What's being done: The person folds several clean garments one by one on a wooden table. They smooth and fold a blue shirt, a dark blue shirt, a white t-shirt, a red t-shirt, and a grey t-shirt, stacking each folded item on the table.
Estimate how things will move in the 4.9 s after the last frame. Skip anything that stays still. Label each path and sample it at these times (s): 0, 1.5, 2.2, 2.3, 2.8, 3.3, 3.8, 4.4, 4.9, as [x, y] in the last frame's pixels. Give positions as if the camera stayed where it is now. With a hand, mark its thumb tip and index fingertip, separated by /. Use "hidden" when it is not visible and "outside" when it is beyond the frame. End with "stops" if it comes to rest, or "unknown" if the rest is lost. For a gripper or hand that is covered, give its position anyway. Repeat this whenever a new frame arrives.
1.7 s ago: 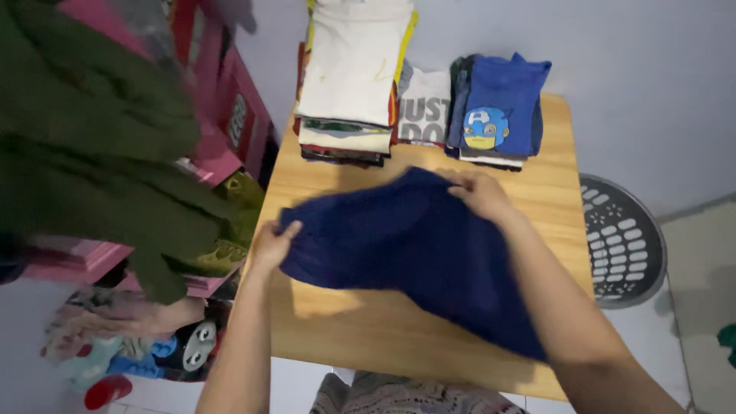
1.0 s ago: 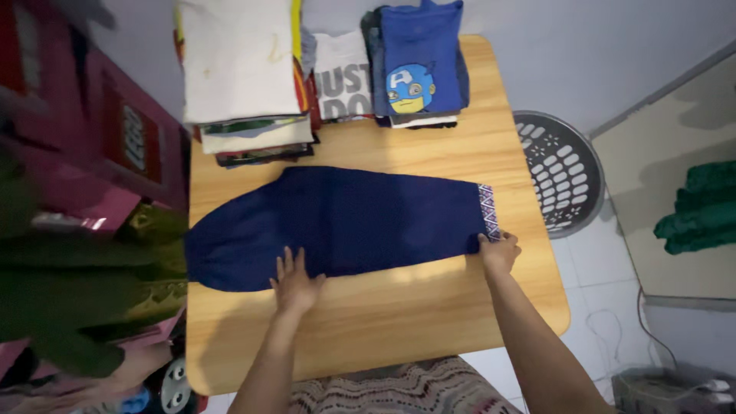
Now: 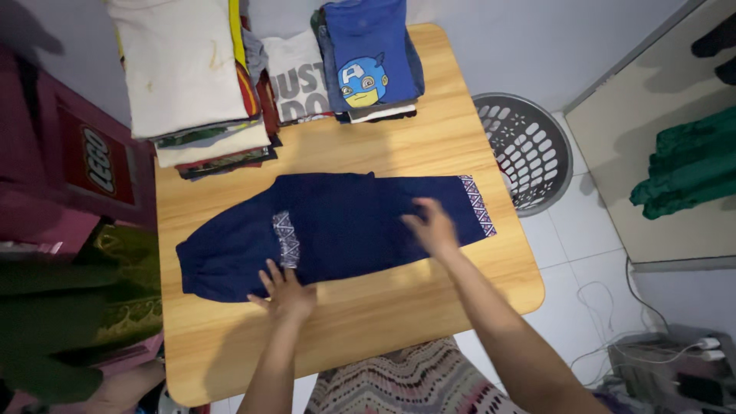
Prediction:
navy blue pants with patterned cuffs: [336, 228] [337, 230] [333, 231] [333, 229] [347, 224] [302, 231] [309, 227] [309, 213] [302, 221]
left hand: [314, 286]/[282, 261] [388, 228]/[385, 227] [374, 255]/[366, 248] [373, 256]/[365, 249] [372, 250]/[364, 245] [238, 236]/[261, 231] [255, 247]/[247, 237] [293, 233]/[276, 210] [244, 244]/[208, 237]
right hand: [405, 218]/[418, 201] [424, 211]/[431, 206] [475, 227]/[491, 219] [472, 227]/[484, 215] [497, 207]/[497, 201] [294, 241]/[301, 210] [341, 252]/[344, 241] [300, 233]/[298, 205] [344, 213]/[355, 186]

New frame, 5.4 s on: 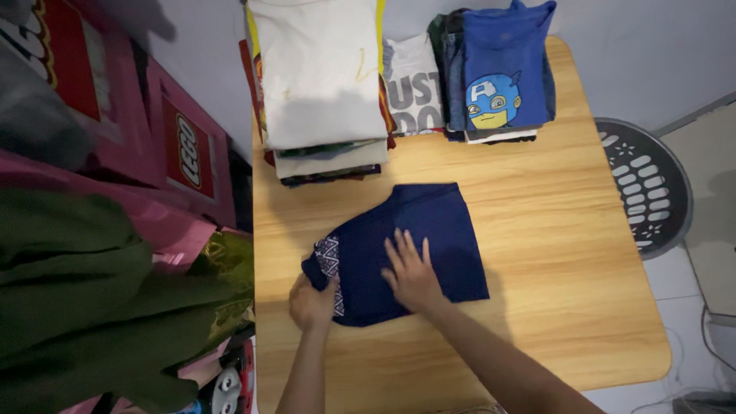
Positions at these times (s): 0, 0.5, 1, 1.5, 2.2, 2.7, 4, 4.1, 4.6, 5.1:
navy blue pants with patterned cuffs: [397, 253] [428, 242] [437, 253] [438, 252] [445, 261] [434, 289] [495, 82] [491, 83] [489, 85] [506, 98]
left hand: [337, 279]/[313, 278] [404, 264]/[374, 245] [427, 284]/[422, 264] [436, 310]/[430, 274] [440, 288]/[445, 273] [413, 309]/[414, 273] [488, 100]/[476, 79] [485, 98]/[473, 78] [482, 105]/[467, 83] [601, 232]/[603, 201]
right hand: [383, 273]/[389, 241] [441, 249]/[418, 247] [471, 252]/[489, 236] [441, 263]/[444, 234] [509, 311]/[470, 320] [472, 309]/[466, 276] [489, 90]/[498, 61] [484, 89]/[490, 62] [498, 93]/[503, 65] [663, 240]/[669, 228]

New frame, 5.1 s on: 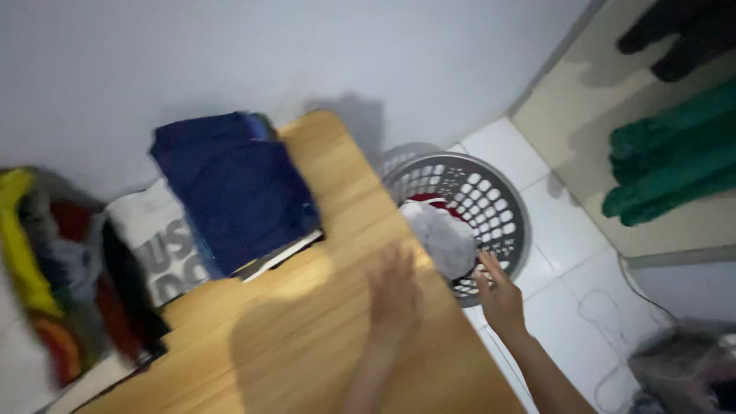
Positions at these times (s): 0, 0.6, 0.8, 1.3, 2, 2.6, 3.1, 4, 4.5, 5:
plain white t-shirt: [443, 238] [449, 236] [442, 236] [441, 238] [499, 231] [397, 343] outside outside outside outside
left hand: [419, 290]/[408, 256] [463, 277]/[454, 242] [452, 251]/[446, 226] [446, 251]/[437, 233] [487, 210]/[493, 208] [298, 317]/[299, 301] outside outside outside outside
right hand: [478, 274]/[483, 255] [479, 260]/[477, 255] [447, 259]/[449, 251] [437, 245]/[437, 249] [499, 259]/[508, 232] [469, 395]/[457, 360] outside outside outside [604, 406]/outside

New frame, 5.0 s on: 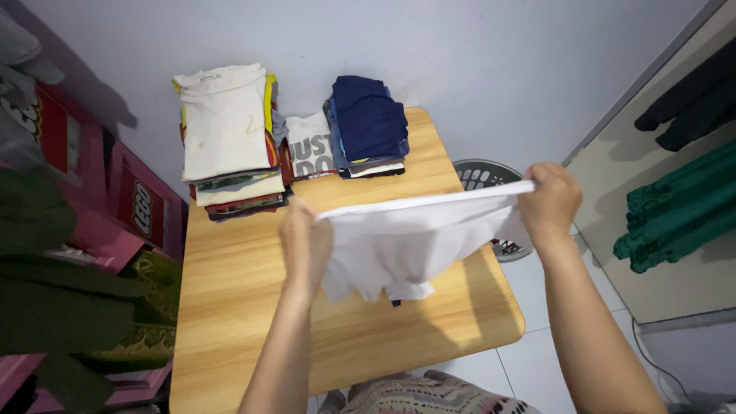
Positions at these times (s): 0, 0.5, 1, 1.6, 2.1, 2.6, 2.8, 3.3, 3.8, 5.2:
plain white t-shirt: [408, 239] [411, 225] [422, 182] [444, 183] [474, 195] [430, 191] [409, 227] [358, 227] [331, 239] [334, 242]
left hand: [324, 216]/[321, 219] [315, 198]/[316, 201] [318, 142]/[322, 115] [348, 145]/[356, 139] [406, 121]/[410, 113] [325, 171]/[331, 160] [314, 237]/[313, 238] [248, 218]/[249, 213] [328, 288]/[311, 266] [312, 314]/[309, 283]
right hand: [526, 182]/[524, 183] [529, 183]/[521, 184] [556, 134]/[550, 119] [567, 152]/[555, 148] [604, 159]/[591, 157] [491, 263]/[487, 265] [424, 282]/[428, 288] [322, 316]/[327, 304] [417, 258]/[419, 254] [460, 244]/[462, 245]

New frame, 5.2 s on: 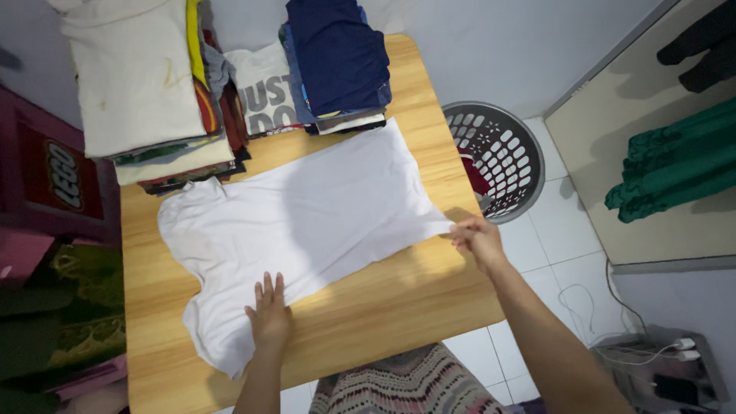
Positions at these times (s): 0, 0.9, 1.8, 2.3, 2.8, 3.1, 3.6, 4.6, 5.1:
plain white t-shirt: [305, 228] [312, 229] [309, 212] [318, 216] [331, 213] [327, 215] [328, 218] [336, 244] [331, 242]
left hand: [283, 310]/[277, 275] [251, 331]/[233, 306] [211, 255]/[204, 267] [194, 274]/[195, 267] [217, 263]/[208, 271] [212, 269]/[203, 274] [182, 292]/[180, 280] [213, 321]/[191, 308] [279, 237]/[281, 217]
right hand: [453, 229]/[455, 229] [453, 266]/[446, 254] [419, 204]/[437, 199] [443, 220]/[442, 219] [453, 220]/[460, 214] [443, 224]/[451, 223] [462, 225]/[465, 223] [432, 231]/[437, 215] [416, 201]/[415, 193]

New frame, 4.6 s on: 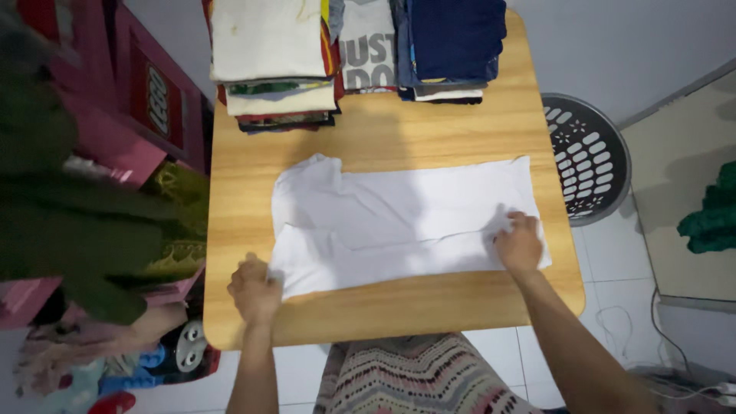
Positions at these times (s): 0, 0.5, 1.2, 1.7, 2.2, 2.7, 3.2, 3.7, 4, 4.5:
plain white t-shirt: [405, 224] [399, 221] [403, 220] [401, 235] [400, 247] [397, 239] [407, 237] [401, 238] stops
left hand: [274, 273]/[257, 257] [348, 205]/[354, 187] [355, 185]/[351, 179] [350, 235]/[352, 231] [385, 271]/[386, 247] [297, 228]/[296, 223] [278, 215]/[297, 218] [279, 228]/[280, 232] [290, 223]/[285, 224] [317, 253]/[310, 236]
right hand: [503, 232]/[511, 217] [492, 198]/[492, 189] [501, 168]/[506, 159] [543, 233]/[541, 228] [488, 252]/[497, 233] [403, 213]/[405, 212] [308, 235]/[305, 229] [350, 260]/[342, 241] [334, 260]/[330, 252] [336, 240]/[334, 235]

